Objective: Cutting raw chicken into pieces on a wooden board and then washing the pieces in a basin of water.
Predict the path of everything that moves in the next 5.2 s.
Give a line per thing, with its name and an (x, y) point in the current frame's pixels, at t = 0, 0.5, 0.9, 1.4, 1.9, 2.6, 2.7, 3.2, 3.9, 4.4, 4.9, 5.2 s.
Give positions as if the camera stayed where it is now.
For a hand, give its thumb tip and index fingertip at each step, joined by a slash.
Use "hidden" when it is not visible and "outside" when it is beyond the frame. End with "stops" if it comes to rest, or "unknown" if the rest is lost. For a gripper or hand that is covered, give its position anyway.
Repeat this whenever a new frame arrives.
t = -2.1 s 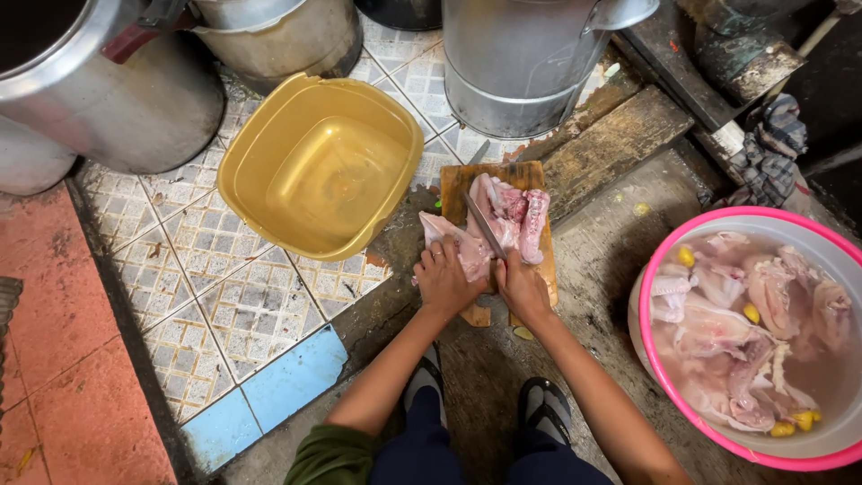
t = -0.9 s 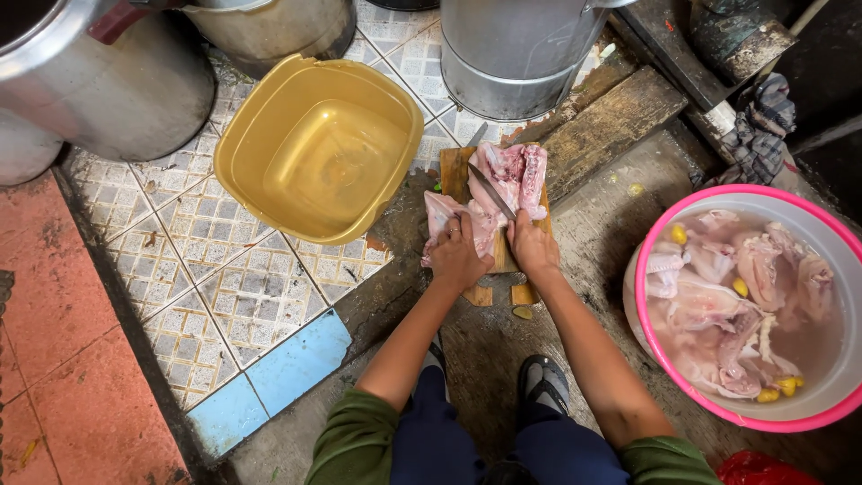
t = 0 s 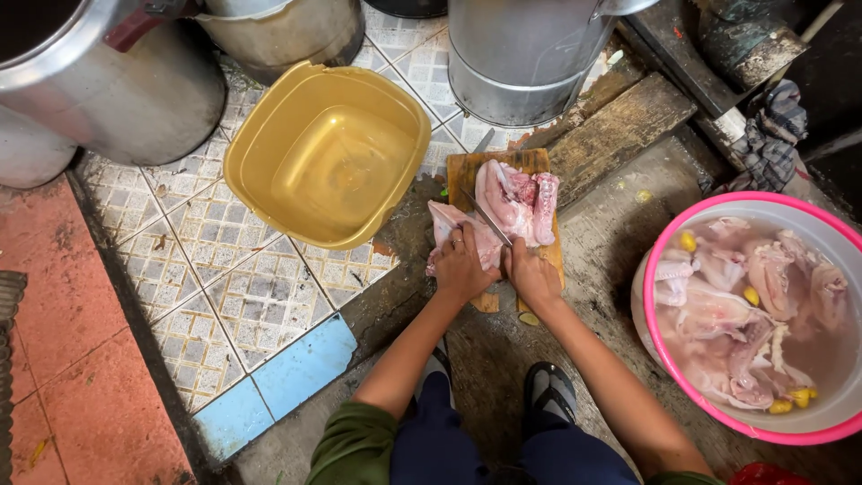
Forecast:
red-handled kitchen knife: (500, 233) (502, 230) (523, 213) (530, 263) (535, 273) (529, 244) (526, 242) (514, 232) (544, 251) (526, 258) (557, 281) (547, 273)
raw chicken piece with pointed tip: (458, 233) (461, 233) (465, 234) (460, 238) (466, 262) (459, 257) (459, 258) (457, 253) (461, 250) (461, 256) (479, 261) (481, 257)
raw chicken piece with neck: (519, 201) (519, 201) (543, 180) (539, 199) stops
left hand: (492, 269)/(464, 222) (493, 266)/(467, 221) (493, 272)/(464, 225) (488, 266)/(459, 223) (509, 268)/(464, 216) (499, 248)/(490, 241) (497, 248)/(492, 243) (496, 242)/(495, 240) (487, 233)/(489, 232) (486, 221)/(485, 227) stops
right hand: (506, 252)/(515, 254) (518, 243)/(516, 245) (525, 229)/(532, 225) (552, 290)/(556, 288) (555, 316)/(553, 292) (556, 282)/(543, 246) (556, 281)/(543, 246) (544, 278)/(531, 242) (574, 293)/(555, 263) (554, 309)/(541, 267) (594, 331)/(588, 291) (571, 302)/(585, 279)

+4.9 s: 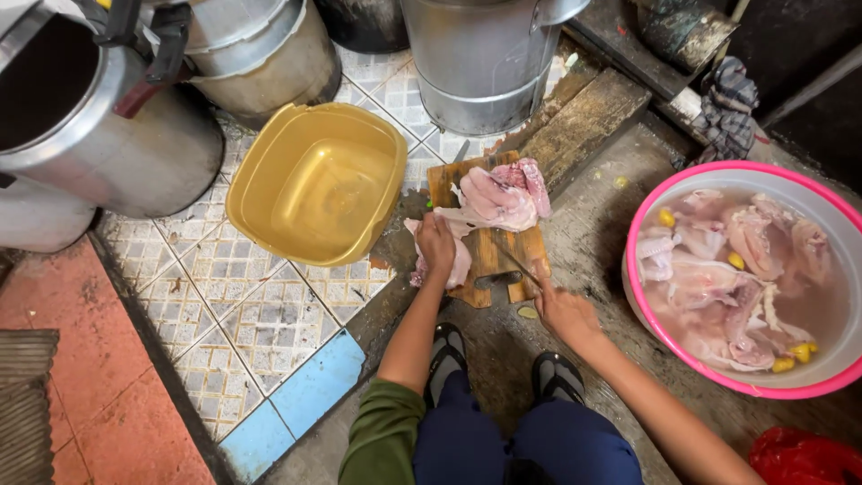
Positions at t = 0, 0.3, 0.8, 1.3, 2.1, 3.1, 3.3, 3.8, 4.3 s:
red-handled kitchen knife: (521, 265) (516, 261) (503, 231) (454, 197) (566, 254) (582, 245) stops
raw chicken piece with pointed tip: (439, 252) (439, 247) (436, 248) (421, 250) (432, 263) (480, 207) (627, 224) (684, 261) hidden
raw chicken piece with neck: (504, 195) (504, 195) (504, 196) (492, 186) (491, 204) (821, 268) (791, 299) (817, 325) hidden
left hand: (441, 217)/(441, 220) (441, 217)/(442, 220) (466, 227)/(446, 214) (464, 224)/(461, 216) (433, 251)/(400, 241) (463, 214)/(476, 205) (612, 219)/(617, 207) (684, 297)/(679, 269) (662, 280)/(644, 278)
right hand: (541, 298)/(533, 263) (529, 280)/(538, 257) (504, 230)/(504, 223) (466, 205)/(474, 198) (554, 252)/(574, 250) (814, 281)/(844, 293) (783, 320)/(806, 324) (718, 294)/(736, 281) (692, 283)/(690, 300)

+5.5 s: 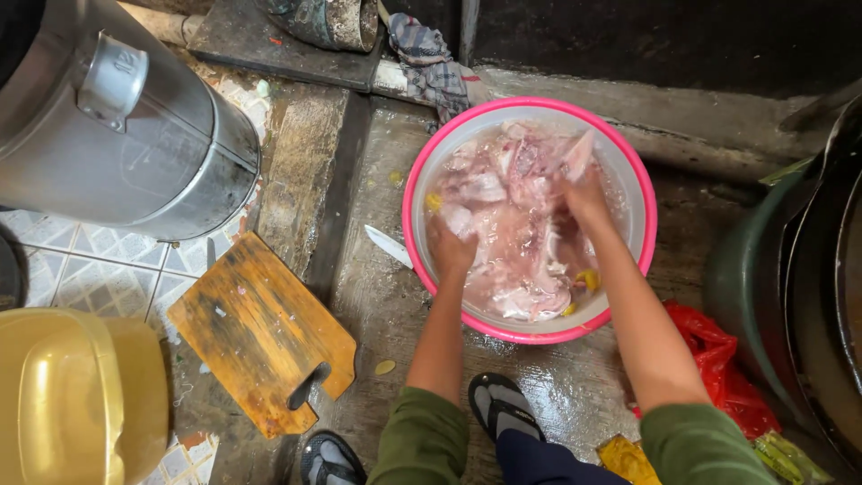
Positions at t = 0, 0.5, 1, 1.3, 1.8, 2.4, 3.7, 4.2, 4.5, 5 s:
raw chicken piece with loose skin: hidden hidden (507, 249) (512, 240) (505, 231) (506, 238) (504, 267) (504, 266) (509, 267) (520, 257)
left hand: (477, 234)/(438, 216) (488, 253)/(490, 254) (460, 225)/(451, 231) (513, 240)/(480, 221) (502, 232)/(477, 224) (492, 217)/(467, 211) (497, 239)/(483, 240) (495, 241)/(482, 243) (498, 244)/(485, 241) (500, 240)/(494, 226)
right hand: (547, 178)/(579, 172) (519, 233)/(516, 244) (525, 232)/(526, 233) (536, 229)/(537, 224) (526, 244)/(543, 225) (530, 256)/(534, 253) (512, 250)/(513, 249) (514, 252)/(509, 248) (518, 230)/(512, 227) (567, 174)/(558, 172)

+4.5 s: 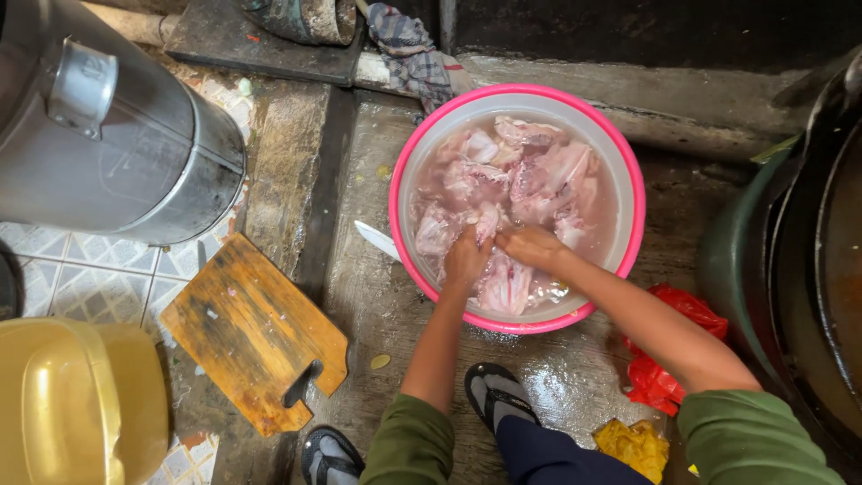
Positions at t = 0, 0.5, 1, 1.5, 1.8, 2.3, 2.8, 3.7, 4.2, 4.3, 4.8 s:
bony raw chicken piece: hidden hidden hidden hidden hidden hidden hidden (527, 228) (529, 220) (534, 222) (542, 239)
left hand: (489, 239)/(477, 236) (491, 235)/(485, 221) (491, 238)/(485, 223) (487, 241)/(483, 227) (489, 244)/(486, 227) (490, 258)/(490, 245) (494, 251)/(479, 227) (526, 254)/(522, 235) (541, 246)/(519, 218) (533, 243)/(519, 223) (516, 241)/(510, 231)
right hand: (510, 224)/(504, 222) (555, 166)/(547, 165) (616, 178)/(606, 176) (495, 236)/(498, 218) (490, 234)/(490, 226) (547, 192)/(537, 195) (658, 268)/(651, 271) (533, 220)/(529, 216) (545, 222)/(538, 218) (547, 220)/(540, 216) (571, 230)/(564, 221)

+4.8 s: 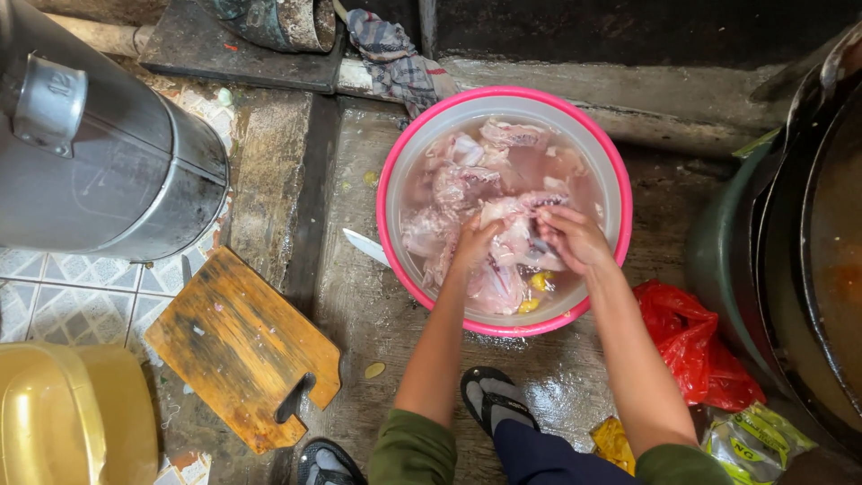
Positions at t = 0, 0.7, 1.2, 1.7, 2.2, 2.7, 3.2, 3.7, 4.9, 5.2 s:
bony raw chicken piece: (523, 226) (520, 241) (525, 248) (525, 248) hidden hidden hidden hidden hidden hidden
raw chicken breast piece: hidden hidden (452, 189) (487, 186) (507, 192) (464, 178) (493, 218) (500, 230) (488, 242) hidden
plump raw chicken piece with skin: hidden hidden hidden hidden hidden hidden hidden hidden (476, 152) (469, 183)
left hand: (499, 229)/(492, 220) (502, 252)/(498, 243) (479, 219)/(471, 208) (489, 212)/(464, 184) (516, 200)/(486, 176) (444, 175)/(424, 159) (491, 225)/(466, 179) (475, 195)/(476, 180) (464, 191)/(450, 188) (476, 190)/(436, 178)
right hand: (551, 217)/(545, 209) (512, 251)/(511, 244) (588, 297)/(582, 291) (592, 354)/(590, 333) (575, 270)/(572, 259) (530, 193)/(533, 178) (500, 205)/(507, 194) (513, 204)/(518, 204) (489, 165)/(498, 154) (466, 227)/(469, 210)

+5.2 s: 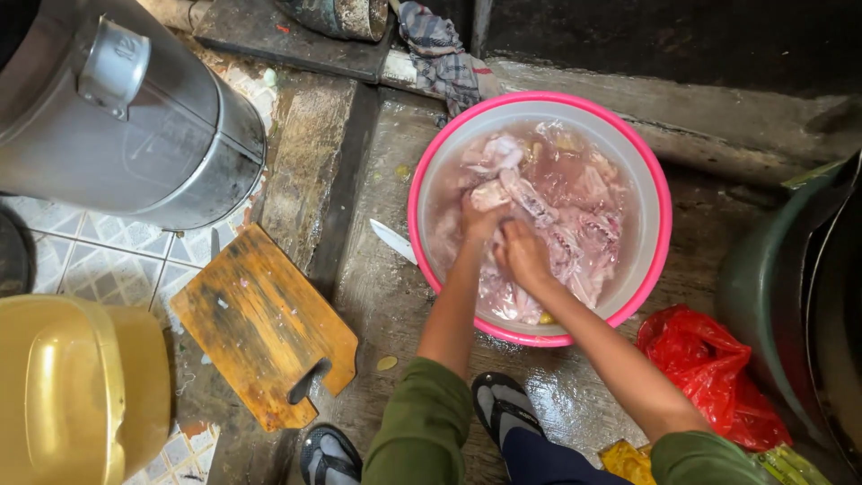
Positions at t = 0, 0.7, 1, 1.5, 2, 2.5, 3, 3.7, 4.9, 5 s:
plump raw chicken piece with skin: (506, 197) (516, 199) (531, 204) (531, 215) (533, 234) (527, 231) (521, 230) hidden hidden hidden
pale raw chicken piece: hidden hidden hidden hidden hidden hidden hidden hidden (525, 237) (495, 226)
left hand: (514, 205)/(472, 190) (518, 222)/(481, 194) (534, 226)/(495, 192) (523, 241)/(493, 213) (523, 253)/(504, 220) (505, 270)/(491, 218) (498, 256)/(478, 225) (517, 239)/(525, 242) (520, 247)/(498, 221) (487, 234)/(468, 216)
right hand: (502, 243)/(506, 226) (544, 195)/(552, 169) (569, 200)/(582, 173) (557, 225)/(585, 181) (565, 224)/(584, 210) (574, 174)/(586, 161) (573, 201)/(593, 176) (621, 177)/(625, 165) (557, 245)/(564, 220) (574, 228)/(575, 209)

